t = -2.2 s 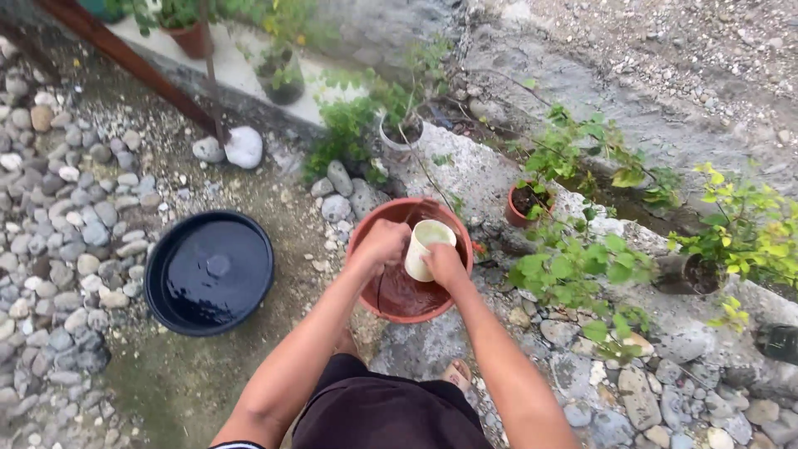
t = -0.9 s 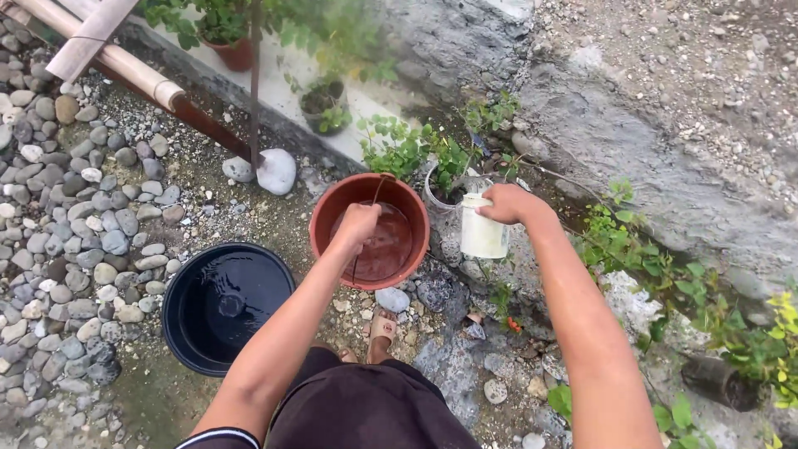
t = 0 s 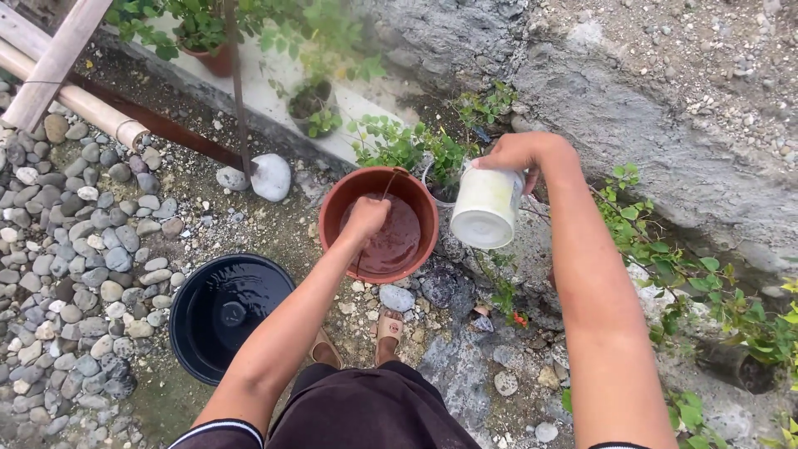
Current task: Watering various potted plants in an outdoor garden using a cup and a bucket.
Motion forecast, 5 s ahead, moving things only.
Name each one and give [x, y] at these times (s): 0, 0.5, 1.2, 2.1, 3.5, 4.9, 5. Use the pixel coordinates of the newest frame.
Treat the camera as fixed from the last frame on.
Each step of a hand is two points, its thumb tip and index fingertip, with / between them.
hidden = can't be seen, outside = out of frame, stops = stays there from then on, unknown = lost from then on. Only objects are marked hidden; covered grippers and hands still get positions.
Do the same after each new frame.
reddish-brown plastic bucket: [378, 224] [375, 224] [286, 255] [294, 215] [284, 187] [216, 237] [211, 256]
white plastic cup with red label: [486, 206] [345, 218] [316, 233] [419, 182] [319, 174] [253, 175] [241, 205]
left hand: [385, 203]/[379, 217] [376, 213]/[377, 227] [296, 230]/[300, 244] [299, 193]/[294, 210] [272, 165]/[278, 180] [204, 224]/[210, 240] [197, 242]/[203, 258]
right hand: [475, 165]/[484, 175] [375, 214]/[365, 223] [313, 244]/[324, 244] [434, 147]/[440, 167] [319, 184]/[330, 181] [247, 171]/[266, 168] [236, 206]/[254, 201]

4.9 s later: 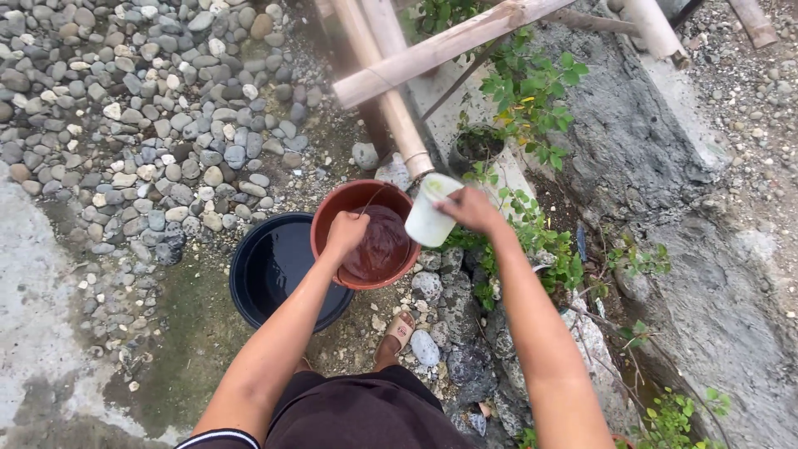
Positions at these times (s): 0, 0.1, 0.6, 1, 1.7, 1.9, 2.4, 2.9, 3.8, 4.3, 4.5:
reddish-brown plastic bucket: [367, 234] [351, 247] [245, 277] [182, 269] [169, 193] [170, 172] [174, 156] [193, 172] [200, 184] [208, 186] [210, 187]
white plastic cup with red label: [433, 210] [405, 225] [289, 249] [244, 254] [206, 185] [203, 175] [201, 196] [235, 219] [281, 247] [294, 241] [266, 222]
left hand: [365, 219]/[359, 234] [349, 228]/[344, 243] [252, 258]/[248, 273] [186, 247]/[187, 260] [167, 179]/[166, 189] [175, 170]/[175, 179] [173, 145]/[174, 150] [192, 161]/[191, 168] [204, 172]/[198, 182] [196, 160]/[195, 169] [195, 161]/[199, 168]
right hand: [435, 206]/[445, 208] [405, 226]/[415, 226] [280, 257]/[296, 258] [234, 261]/[254, 264] [194, 190]/[208, 192] [188, 181]/[199, 186] [184, 202]/[192, 205] [221, 222]/[227, 224] [283, 238]/[297, 247] [286, 243]/[292, 243] [257, 230]/[261, 229]

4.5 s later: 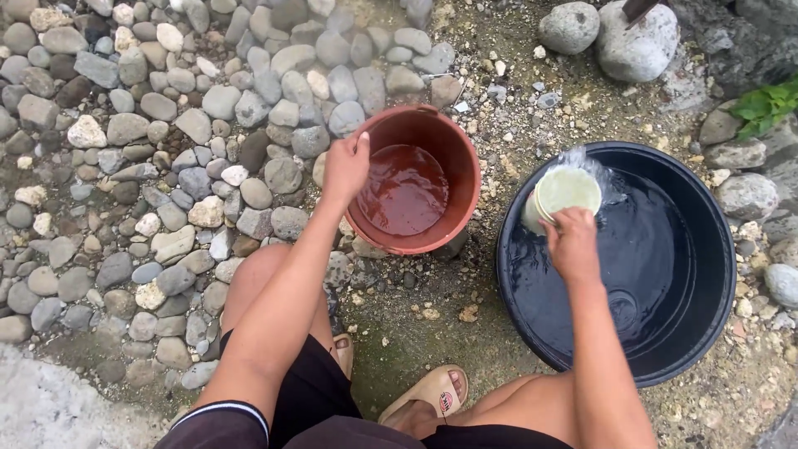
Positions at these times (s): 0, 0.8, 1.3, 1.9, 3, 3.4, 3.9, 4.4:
reddish-brown plastic bucket: [410, 180] [414, 184] [416, 184] [404, 171] [389, 160] [383, 150] stops
white plastic cup with red label: [562, 198] [480, 250] [541, 176] [545, 244] [453, 245] [542, 179] [507, 236] [521, 265]
left hand: [365, 133]/[364, 150] [368, 132]/[365, 155] [375, 134]/[370, 154] [362, 135]/[357, 154] [372, 174]/[368, 184] [379, 156]/[368, 138] [358, 161]/[361, 138] [344, 158]/[347, 132]
right hand: [547, 222]/[552, 217] [449, 245]/[464, 220] [579, 161]/[565, 170] [566, 242]/[559, 243] [420, 224]/[438, 208] [562, 186]/[544, 191] [529, 257]/[509, 247] [524, 264]/[529, 263]

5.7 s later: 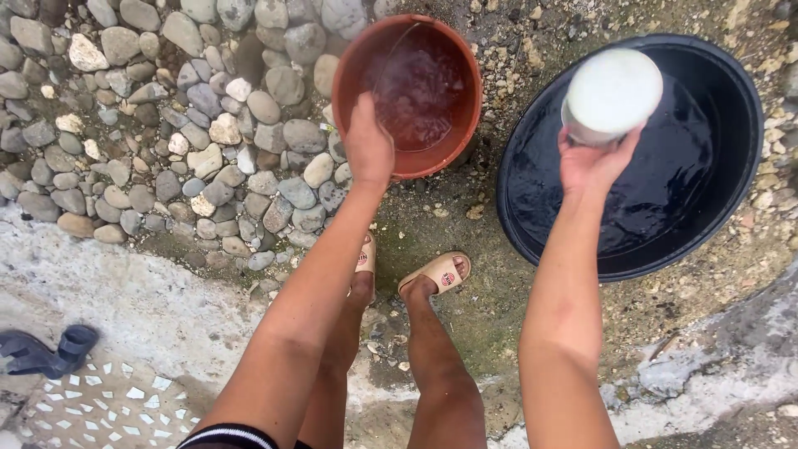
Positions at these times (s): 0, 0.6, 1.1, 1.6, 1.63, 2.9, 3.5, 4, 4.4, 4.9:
reddish-brown plastic bucket: [407, 96] [419, 93] [415, 93] [408, 89] [408, 90] [408, 89] [424, 90] [435, 92] [416, 81] outside
white plastic cup with red label: [610, 97] [555, 178] [545, 135] [469, 168] [468, 168] [545, 167] [496, 184] [486, 178] [502, 70] [350, 51]
left hand: [373, 120]/[371, 93] [359, 104]/[361, 87] [386, 117]/[386, 95] [399, 113]/[400, 97] [399, 113]/[400, 97] [358, 104]/[361, 98] [416, 103]/[414, 118] [435, 109]/[429, 121] [428, 61]/[415, 72] outside
right hand: [643, 118]/[614, 100] [558, 177]/[562, 171] [526, 169]/[527, 164] [445, 158]/[458, 136] [442, 157]/[457, 135] [562, 161]/[562, 161] [483, 180]/[489, 166] [458, 152]/[484, 137] [499, 100]/[504, 88] outside

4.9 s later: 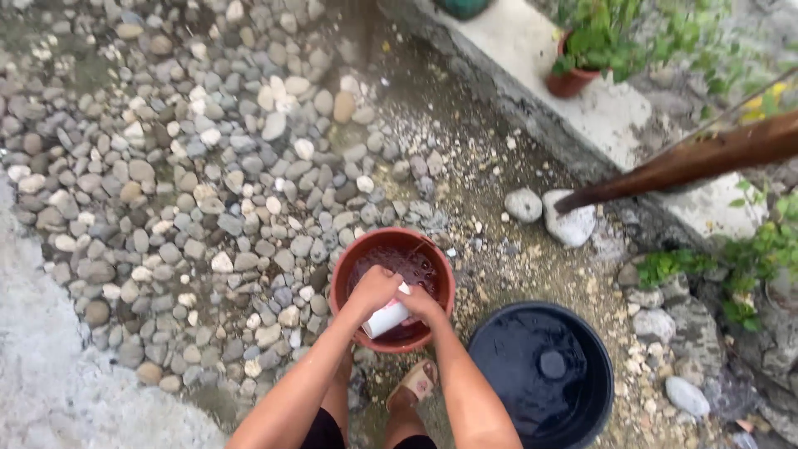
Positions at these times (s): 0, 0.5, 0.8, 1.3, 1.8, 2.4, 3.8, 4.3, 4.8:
reddish-brown plastic bucket: [391, 289] [337, 148] [275, 26] outside outside outside outside outside outside
white plastic cup with red label: [387, 314] [385, 205] [354, 126] outside outside outside outside outside [392, 50]
left hand: [397, 275]/[394, 288] [357, 133]/[356, 146] outside/[292, 6] outside outside outside outside outside outside
right hand: [392, 288]/[392, 293] [390, 183]/[403, 182] [353, 115]/[372, 113] outside outside outside outside outside [409, 22]/[402, 48]

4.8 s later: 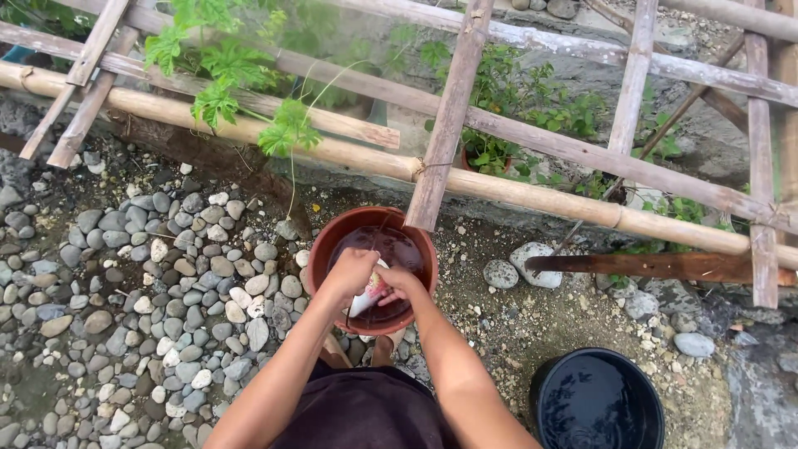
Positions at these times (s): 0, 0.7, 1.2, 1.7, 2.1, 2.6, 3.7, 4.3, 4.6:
reddish-brown plastic bucket: [373, 271] [402, 277] [415, 288] [443, 280] [459, 273] [457, 272] [419, 280] [394, 287] [407, 292]
white plastic cup with red label: [369, 288] [438, 280] [545, 255] [596, 220] [554, 240] [582, 233] [454, 254] [463, 217] [409, 293]
left hand: [375, 254]/[375, 269] [422, 261]/[422, 277] [424, 261]/[418, 275] [444, 254]/[445, 269] [460, 247]/[457, 262] [461, 246]/[457, 260] [419, 257]/[422, 270] [395, 256]/[397, 272] [406, 268]/[411, 282]
right hand: [371, 264]/[373, 279] [428, 304]/[430, 299] [560, 249]/[568, 254] [589, 230]/[598, 230] [573, 225]/[575, 230] [574, 238]/[584, 241] [458, 245]/[467, 249] [460, 229]/[468, 223] [413, 283]/[416, 282]

